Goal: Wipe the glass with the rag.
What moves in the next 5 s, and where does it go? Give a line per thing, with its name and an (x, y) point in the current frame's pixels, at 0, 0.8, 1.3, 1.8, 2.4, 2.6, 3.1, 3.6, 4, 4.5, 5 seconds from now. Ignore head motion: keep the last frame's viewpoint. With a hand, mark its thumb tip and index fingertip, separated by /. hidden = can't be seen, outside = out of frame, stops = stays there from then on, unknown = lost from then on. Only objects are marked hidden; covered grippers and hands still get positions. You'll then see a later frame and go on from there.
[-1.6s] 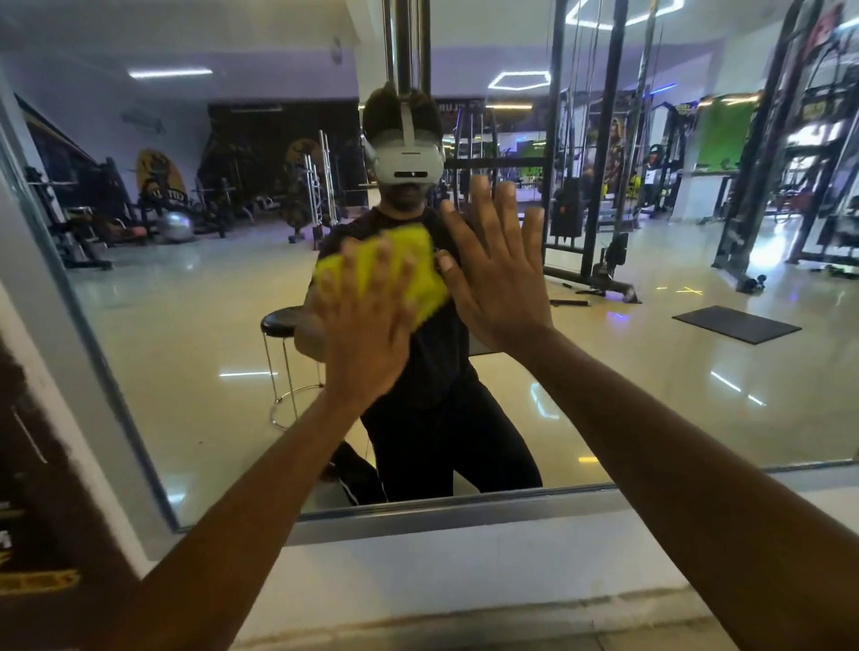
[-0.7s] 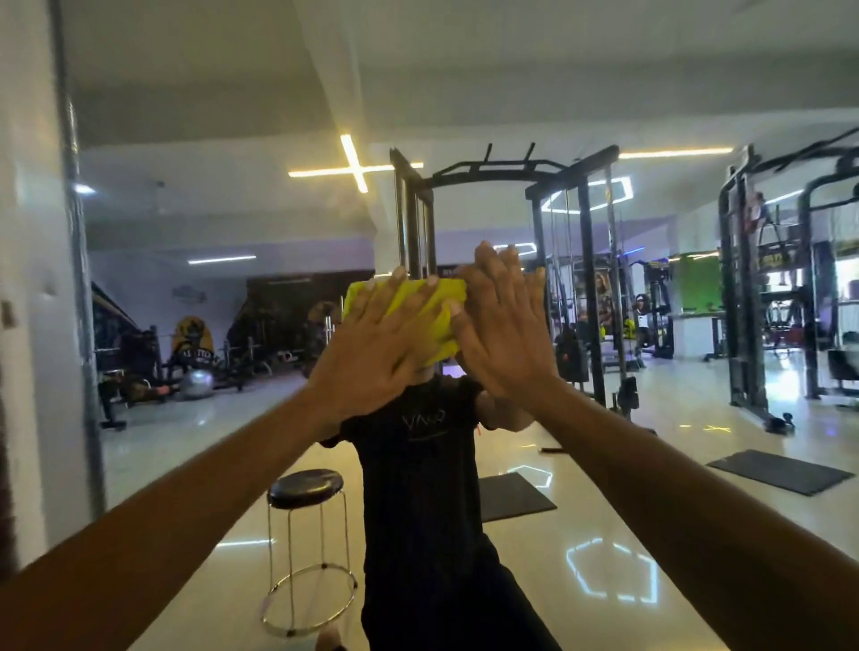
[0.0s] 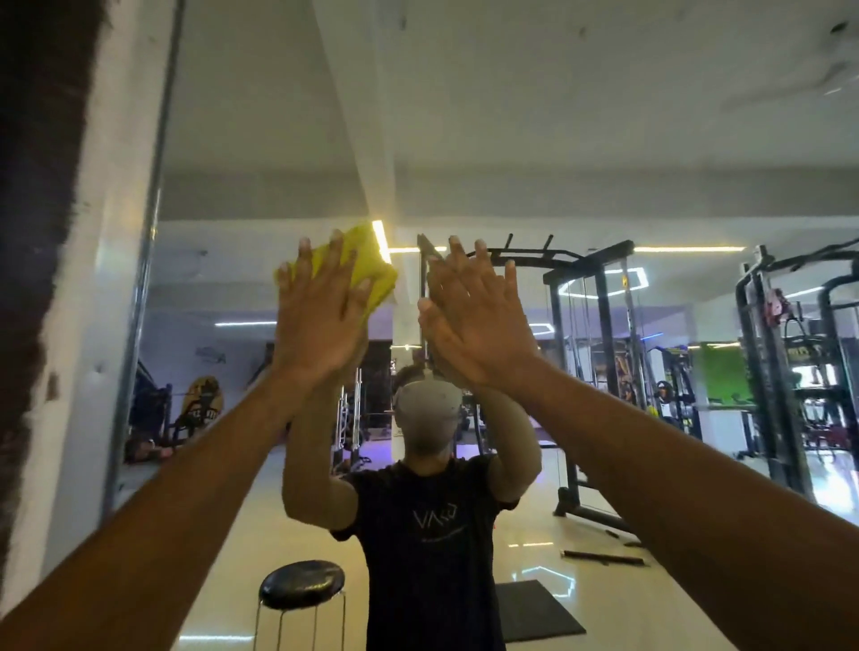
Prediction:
yellow rag: (342, 271) (296, 225) (430, 268) (473, 276) (491, 263) (551, 314) (543, 354) (589, 377) (579, 275) (609, 273) (615, 242)
left hand: (365, 276)/(350, 233) (316, 226)/(294, 196) (456, 280)/(460, 236) (486, 279)/(497, 235) (517, 262)/(486, 227) (574, 327)/(567, 280) (562, 347)/(522, 307) (615, 389)/(594, 342) (611, 286)/(587, 245) (627, 279)/(618, 236) (641, 240)/(610, 202)
right hand: (427, 299)/(437, 248) (401, 310)/(406, 260) (466, 310)/(488, 261) (499, 345)/(515, 292) (601, 365)/(596, 309) (624, 376)/(625, 324) (664, 432)/(649, 376) (664, 437)/(654, 383) (640, 340)/(651, 285) (631, 324)/(641, 272) (673, 355)/(694, 299)

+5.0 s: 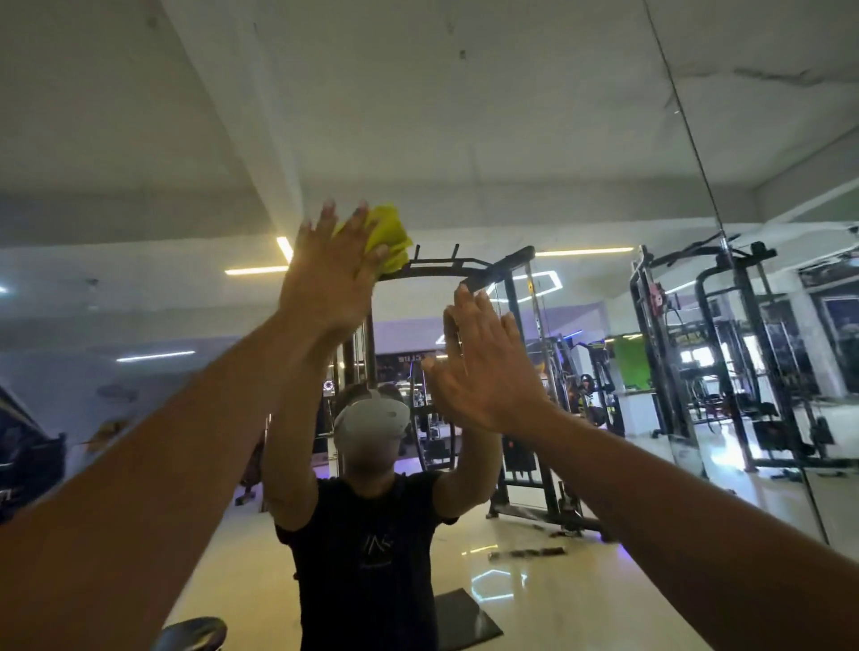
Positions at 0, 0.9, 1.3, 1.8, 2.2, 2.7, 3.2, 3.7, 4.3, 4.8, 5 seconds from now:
yellow rag: (365, 244) (435, 347) (454, 423) (477, 497) (516, 495) (554, 524) (585, 634) outside (443, 616) (464, 596) (474, 609)
left hand: (381, 241)/(360, 204) (450, 347)/(433, 298) (460, 432)/(457, 377) (492, 506)/(488, 447) (533, 514)/(530, 452) (578, 549)/(574, 486) outside/(626, 599) outside (465, 630)/(461, 557) (508, 618)/(490, 543) (517, 639)/(497, 554)
right hand: (429, 355)/(455, 297) (518, 475)/(530, 407) (535, 510)/(542, 443) (570, 550)/(566, 485) (590, 525)/(583, 466) (616, 535)/(605, 479) (634, 560)/(617, 503) (591, 590)/(570, 529) (536, 614)/(526, 542) (534, 615)/(525, 542) (547, 607)/(536, 538)

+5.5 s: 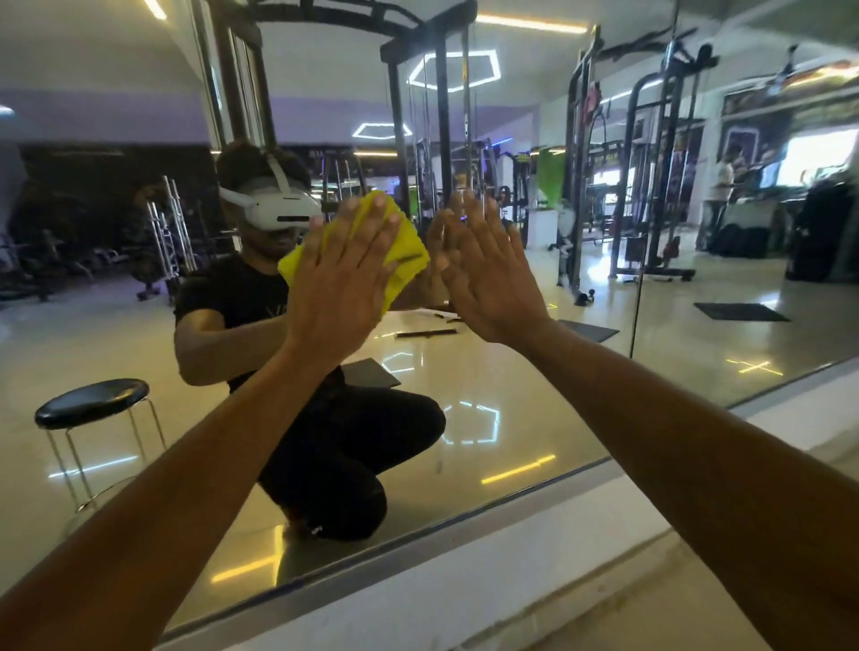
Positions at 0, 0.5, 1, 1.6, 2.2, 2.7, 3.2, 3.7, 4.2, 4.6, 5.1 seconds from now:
yellow rag: (360, 255) (394, 161) (490, 172) (527, 165) (515, 135) (538, 163) (560, 196) (574, 219) (603, 245) (597, 269) (546, 323)
left hand: (395, 260)/(387, 204) (428, 159)/(404, 98) (525, 183)/(522, 125) (546, 173)/(549, 118) (546, 131)/(541, 73) (560, 170)/(560, 115) (576, 203)/(583, 153) (585, 223)/(597, 175) (619, 267)/(632, 220) (608, 295)/(628, 250) (545, 342)/(576, 306)
right hand: (446, 254)/(454, 202) (487, 230)/(500, 178) (572, 181)/(570, 131) (573, 203)/(574, 154) (567, 206)/(576, 152) (580, 214)/(586, 165) (622, 250)/(617, 209) (613, 244)/(611, 202) (642, 246)/(638, 207) (642, 248)/(642, 208) (591, 252)/(591, 209)

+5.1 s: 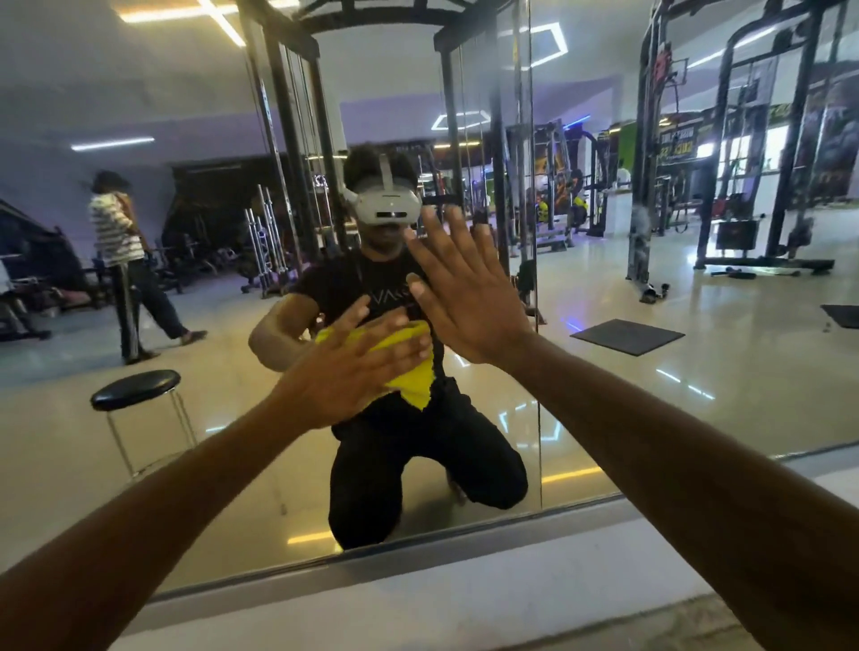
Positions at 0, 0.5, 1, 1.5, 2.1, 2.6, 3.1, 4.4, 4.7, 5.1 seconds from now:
yellow rag: (389, 360) (364, 363) (428, 309) (447, 243) (458, 282) (452, 205) (447, 187) (349, 42) (334, 28) outside
left hand: (394, 382)/(425, 341) (370, 376)/(401, 332) (444, 325)/(467, 274) (460, 256)/(471, 197) (468, 305)/(482, 257) (472, 225)/(482, 167) (457, 213)/(483, 158) (371, 45)/outside (365, 56)/outside (333, 29)/outside
right hand: (423, 278)/(421, 224) (410, 278)/(407, 225) (493, 277)/(495, 223) (505, 280)/(506, 228) (508, 280)/(510, 226) (510, 199)/(520, 142) (496, 191)/(498, 134) (428, 121)/(438, 47) (425, 125)/(438, 48) (377, 93)/(384, 8)

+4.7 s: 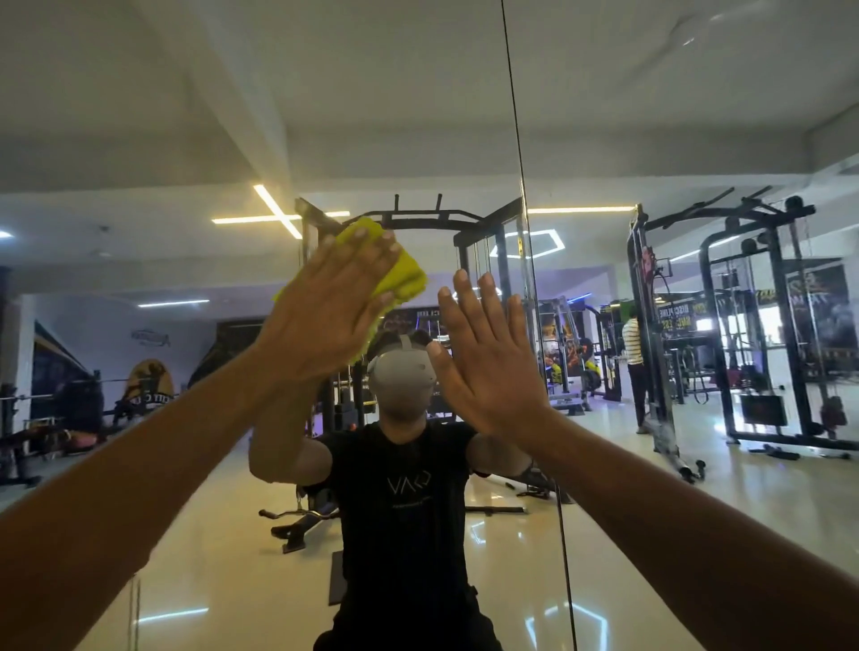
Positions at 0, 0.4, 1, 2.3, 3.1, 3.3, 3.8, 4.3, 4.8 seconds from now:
yellow rag: (365, 274) (335, 252) (279, 196) (442, 402) (411, 521) outside (494, 578) (611, 426) (700, 478)
left hand: (389, 294)/(398, 241) (364, 275)/(374, 223) (295, 185)/(293, 151) (458, 426)/(467, 369) (419, 536)/(429, 476) outside/(476, 619) (515, 610)/(523, 551) (644, 437)/(625, 384) (735, 497)/(719, 436)
right hand: (440, 344)/(453, 285) (397, 320)/(408, 260) (372, 278)/(388, 221) (513, 495)/(524, 428) (505, 583)/(510, 513) (512, 597)/(520, 523) (580, 594)/(586, 523) (686, 484)/(696, 428) (776, 462)/(758, 405)

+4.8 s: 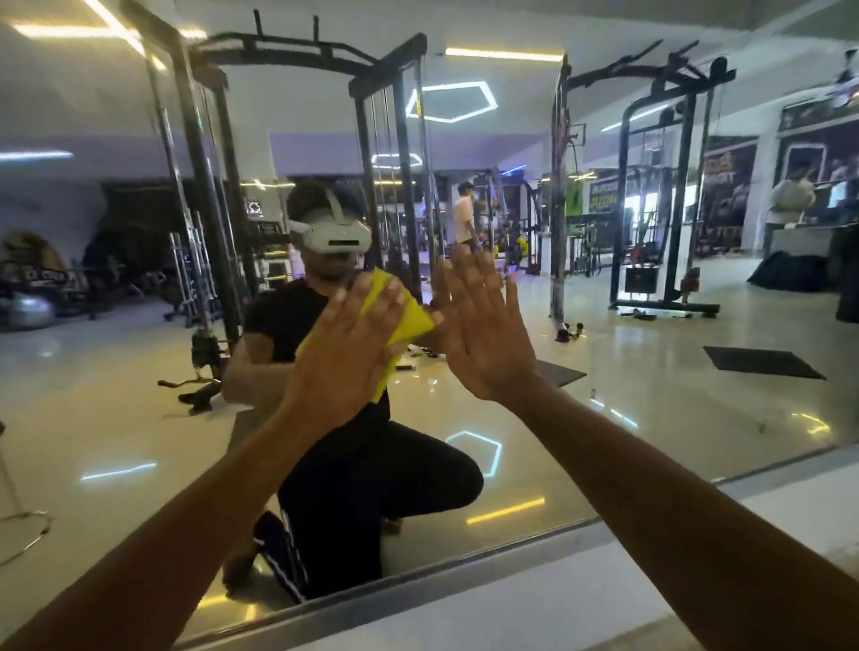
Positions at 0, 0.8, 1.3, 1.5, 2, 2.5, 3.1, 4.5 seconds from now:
yellow rag: (376, 325) (418, 331) (417, 379) (379, 273) (342, 338) (364, 436) (348, 193) (440, 223)
left hand: (404, 340)/(402, 285) (435, 357)/(447, 307) (427, 396)/(450, 351) (388, 286)/(390, 230) (362, 355)/(354, 302) (372, 455)/(388, 410) (362, 208)/(362, 148) (465, 249)/(467, 194)
right hand: (445, 308)/(454, 257) (475, 314)/(475, 267) (474, 316)/(476, 268) (468, 316)/(471, 269) (416, 327)/(415, 280) (401, 312)/(404, 262) (426, 245)/(436, 190) (482, 296)/(499, 244)

